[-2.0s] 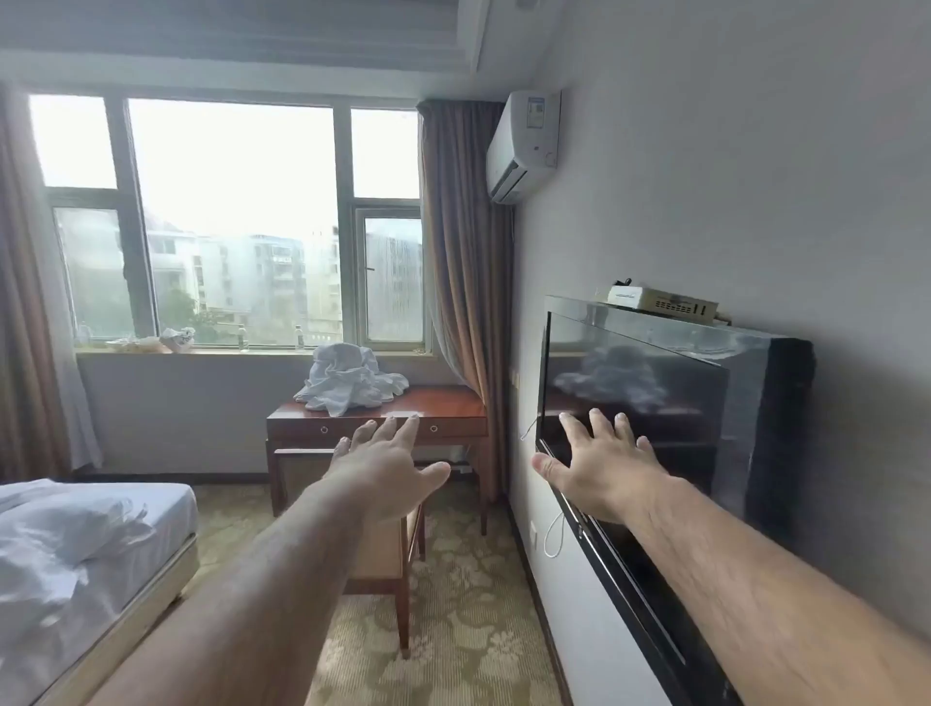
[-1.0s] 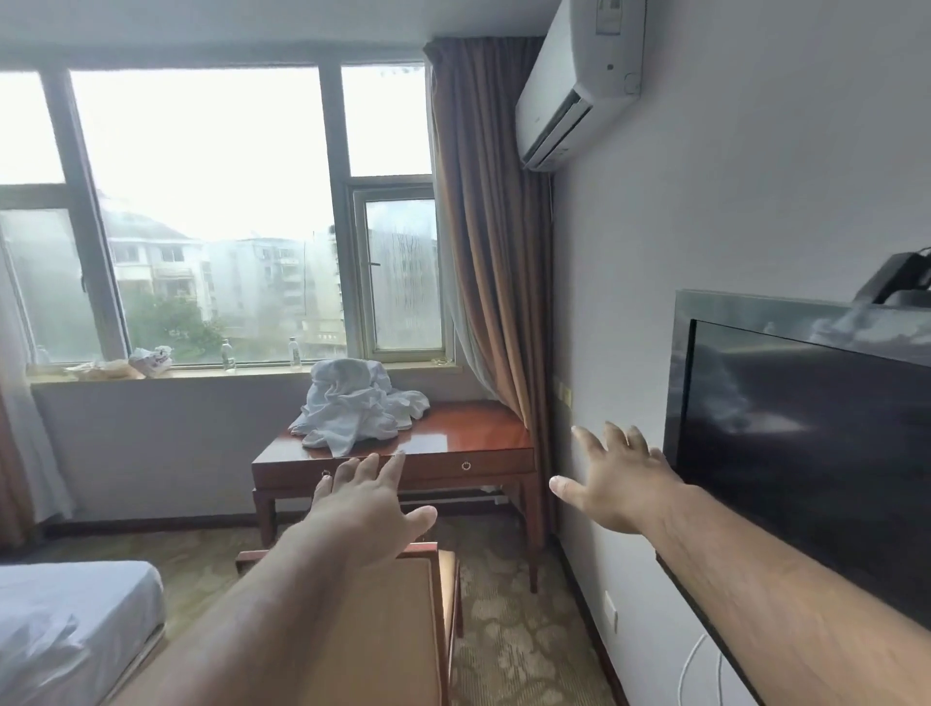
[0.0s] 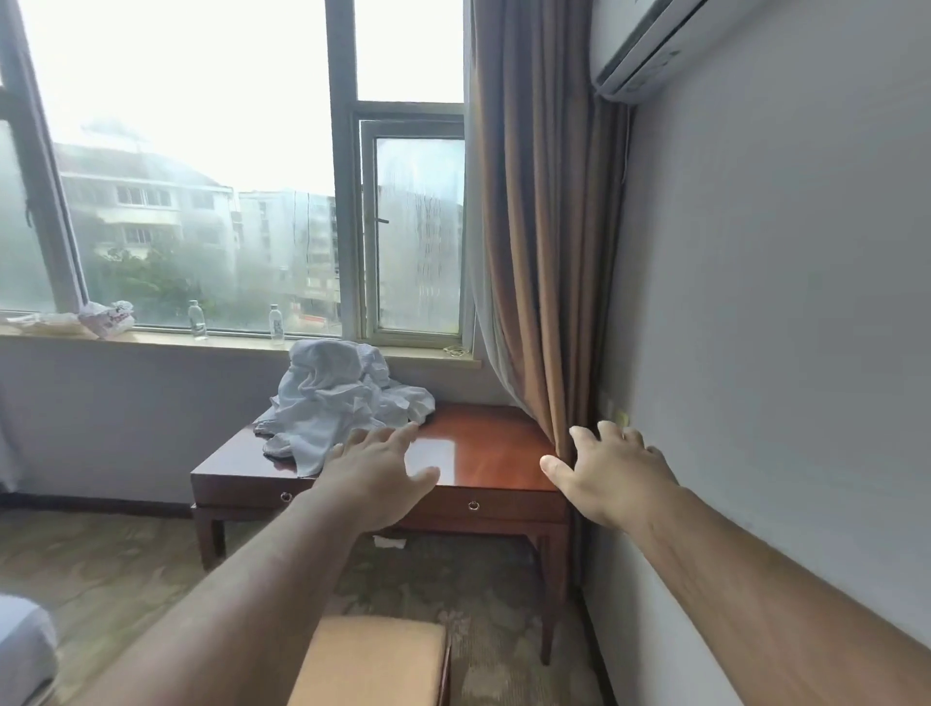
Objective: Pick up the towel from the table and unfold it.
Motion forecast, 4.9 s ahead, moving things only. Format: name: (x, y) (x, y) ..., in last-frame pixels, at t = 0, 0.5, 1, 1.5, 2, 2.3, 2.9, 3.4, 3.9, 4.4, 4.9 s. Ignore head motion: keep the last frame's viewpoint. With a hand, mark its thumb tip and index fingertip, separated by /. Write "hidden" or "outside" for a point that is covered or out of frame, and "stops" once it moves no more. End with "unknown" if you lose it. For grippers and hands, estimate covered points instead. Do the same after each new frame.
small bunch of white towels: (333, 367) (333, 367) (333, 367) (333, 367) (333, 367) (333, 367) (335, 374) (347, 366) (449, 349) (476, 414) (476, 414)
left hand: (435, 461)/(415, 415) (381, 406)/(361, 381) (394, 379)/(373, 362) (403, 380)/(384, 364) (382, 372)/(362, 361) (346, 363)/(322, 355) (337, 367)/(307, 366) (346, 350)/(343, 360) (438, 326)/(437, 335) (439, 401)/(430, 396) (367, 379)/(359, 374)
right hand: (545, 451)/(575, 427) (460, 390)/(481, 377) (446, 360)/(457, 353) (457, 371)/(466, 372) (422, 365)/(430, 364) (382, 363)/(395, 365) (344, 361)/(367, 362) (361, 357)/(361, 356) (462, 322)/(459, 322) (470, 380)/(472, 391) (376, 363)/(386, 371)

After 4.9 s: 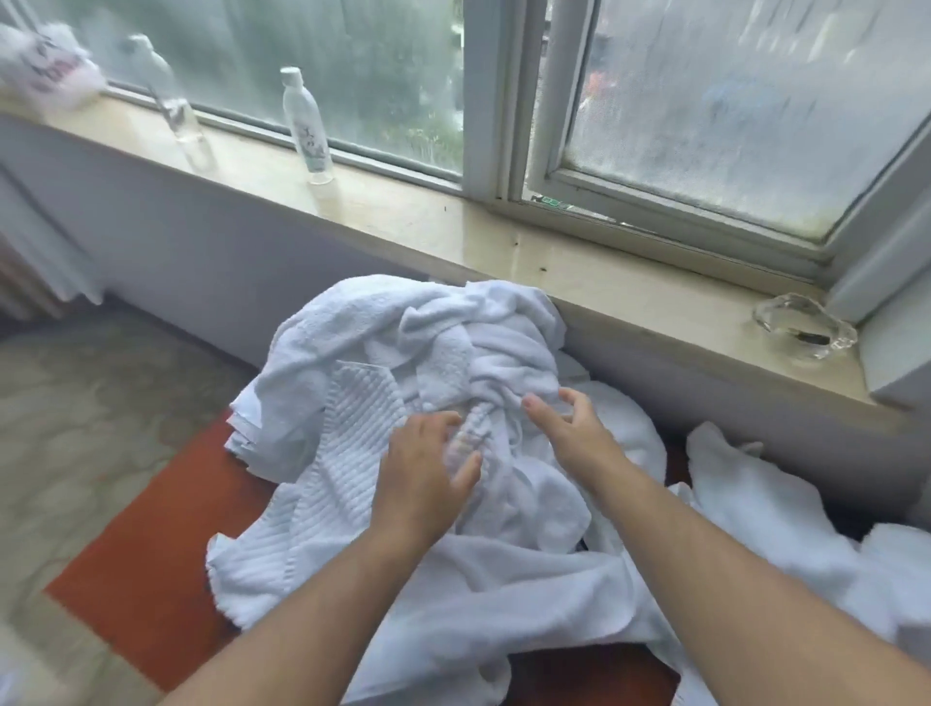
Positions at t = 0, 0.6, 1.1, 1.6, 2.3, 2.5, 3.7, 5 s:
large bundle of white towels: (444, 393) (409, 371) (496, 377) outside (864, 518) (822, 502) (803, 520) (803, 510)
white waffle-textured towel: (356, 473) (415, 483) (506, 549) outside outside (758, 703) (710, 677) (761, 699)
left hand: (478, 451)/(458, 416) (412, 411)/(372, 372) (459, 445)/(454, 395) outside (844, 619)/(766, 498) (785, 644)/(756, 506) (631, 572)/(627, 528) (766, 616)/(753, 565)
right hand: (523, 393)/(554, 388) (444, 379)/(496, 367) (565, 394)/(578, 381) outside (899, 562)/outside (840, 567)/outside (726, 664)/(730, 594) outside

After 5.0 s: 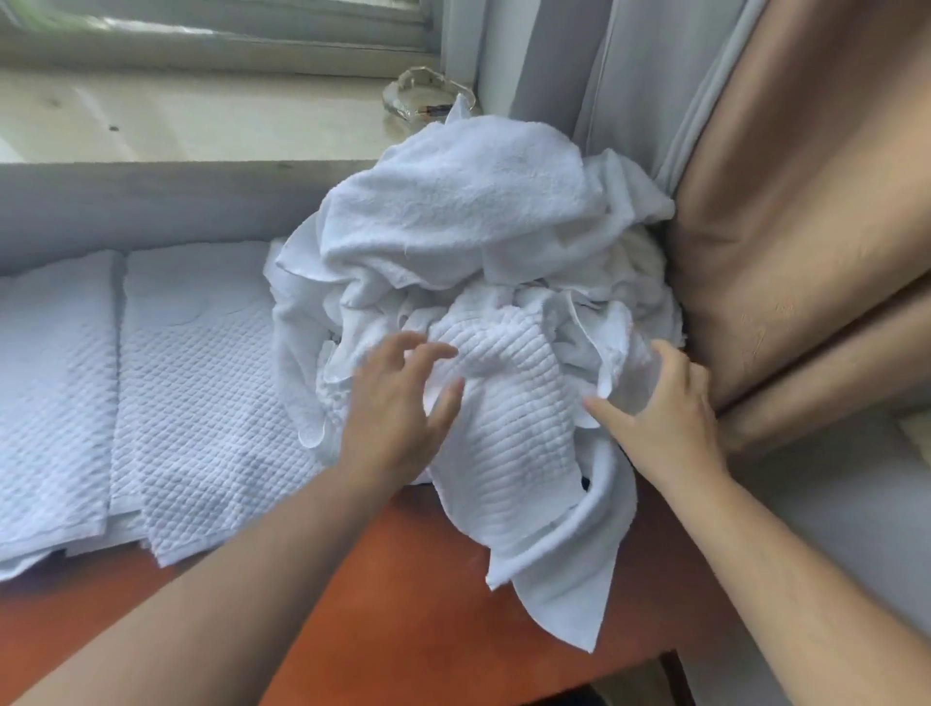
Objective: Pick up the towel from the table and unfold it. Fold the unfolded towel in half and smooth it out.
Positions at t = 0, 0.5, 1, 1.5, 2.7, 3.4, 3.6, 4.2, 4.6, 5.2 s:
white waffle-textured towel: (509, 422) (509, 422) (509, 422) (472, 434) (424, 568) outside (353, 634) (363, 571) (402, 590) (384, 626)
left hand: (464, 379)/(450, 344) (498, 436)/(488, 412) (461, 424)/(450, 359) (442, 362)/(427, 333) (374, 561)/(342, 571) outside/(269, 646) (322, 633)/(311, 568) (313, 566)/(283, 509) (333, 589)/(300, 523) (316, 585)/(296, 579)
right hand: (581, 407)/(648, 350) (621, 382)/(605, 367) (571, 341)/(562, 358) (502, 354)/(505, 344) (423, 541)/(436, 536) outside (390, 588)/(422, 600) (401, 459)/(410, 478) (483, 524)/(491, 500) (382, 604)/(417, 542)

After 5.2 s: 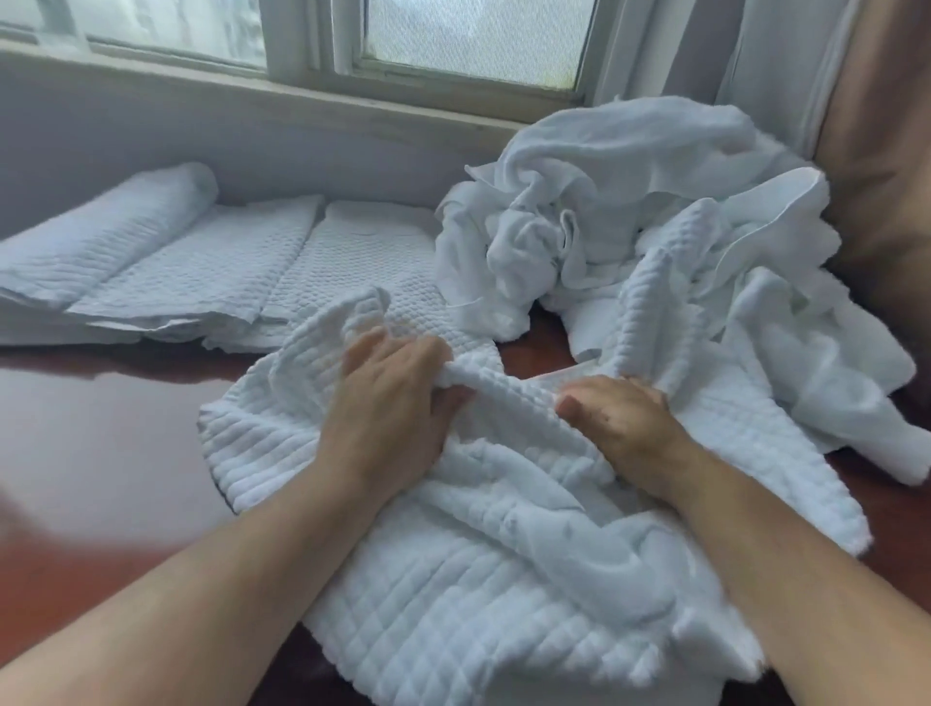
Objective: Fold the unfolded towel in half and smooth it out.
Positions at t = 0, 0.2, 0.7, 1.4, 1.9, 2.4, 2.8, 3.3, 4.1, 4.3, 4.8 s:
white waffle-textured towel: (524, 517) (521, 522) (529, 547) (500, 440) (443, 489) (425, 376) (387, 481) (430, 521) (429, 577) (445, 586) (426, 601)
left hand: (469, 376)/(442, 377) (463, 368)/(431, 374) (435, 484)/(419, 361) (310, 291)/(347, 262) (297, 503)/(299, 420) (258, 325)/(297, 287) (304, 380)/(288, 429) (372, 437)/(308, 423) (335, 382)/(309, 391) (363, 412)/(311, 387) (343, 439)/(286, 416)
right hand: (556, 391)/(567, 432) (587, 481)/(545, 425) (553, 497)/(594, 464) (658, 306)/(647, 290) (476, 566)/(477, 412) (578, 330)/(554, 304) (521, 539)/(506, 468) (458, 425)/(514, 436) (432, 496)/(464, 453) (453, 455)/(477, 451) (387, 471)/(457, 441)

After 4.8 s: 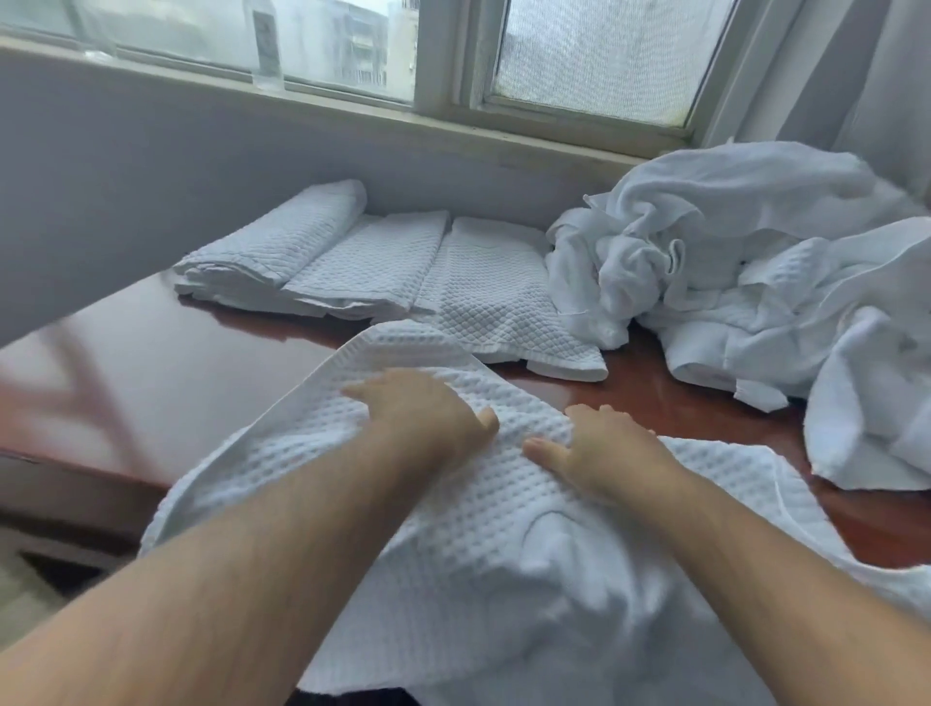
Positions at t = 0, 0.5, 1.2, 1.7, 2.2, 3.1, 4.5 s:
white waffle-textured towel: (538, 546) (571, 558) (564, 538) (622, 552) (632, 548) (662, 549) (654, 542)
left hand: (484, 408)/(432, 387) (519, 413)/(473, 370) (518, 413)/(492, 369) (644, 447)/(616, 406) (736, 474)/(715, 435) (738, 473)/(717, 426) (688, 449)/(696, 430)
right hand: (518, 437)/(567, 426) (637, 456)/(693, 479) (565, 403)/(588, 394) (722, 470)/(713, 482) (873, 469)/(872, 464) outside (824, 423)/(809, 440)

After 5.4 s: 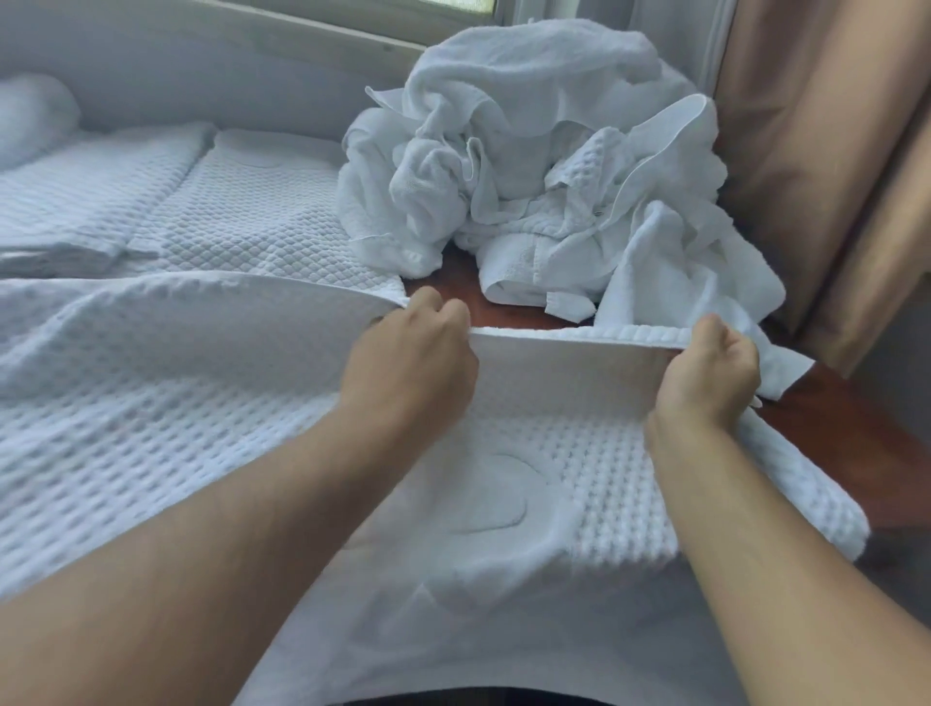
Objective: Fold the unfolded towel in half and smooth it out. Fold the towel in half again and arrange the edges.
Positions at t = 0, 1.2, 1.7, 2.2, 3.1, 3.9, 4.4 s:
white waffle-textured towel: (451, 488) (468, 538) (468, 541) (444, 539) (332, 513) (263, 545) (239, 555)
left hand: (460, 330)/(452, 333) (537, 467)/(486, 480) (548, 486)/(498, 489) (469, 451)/(501, 389) (47, 332)/(41, 244) outside outside
right hand: (714, 321)/(696, 329) (784, 432)/(812, 400) (778, 437)/(808, 388) (594, 416)/(607, 397) (278, 399)/(336, 353) (241, 419)/(220, 401) (222, 430)/(233, 419)

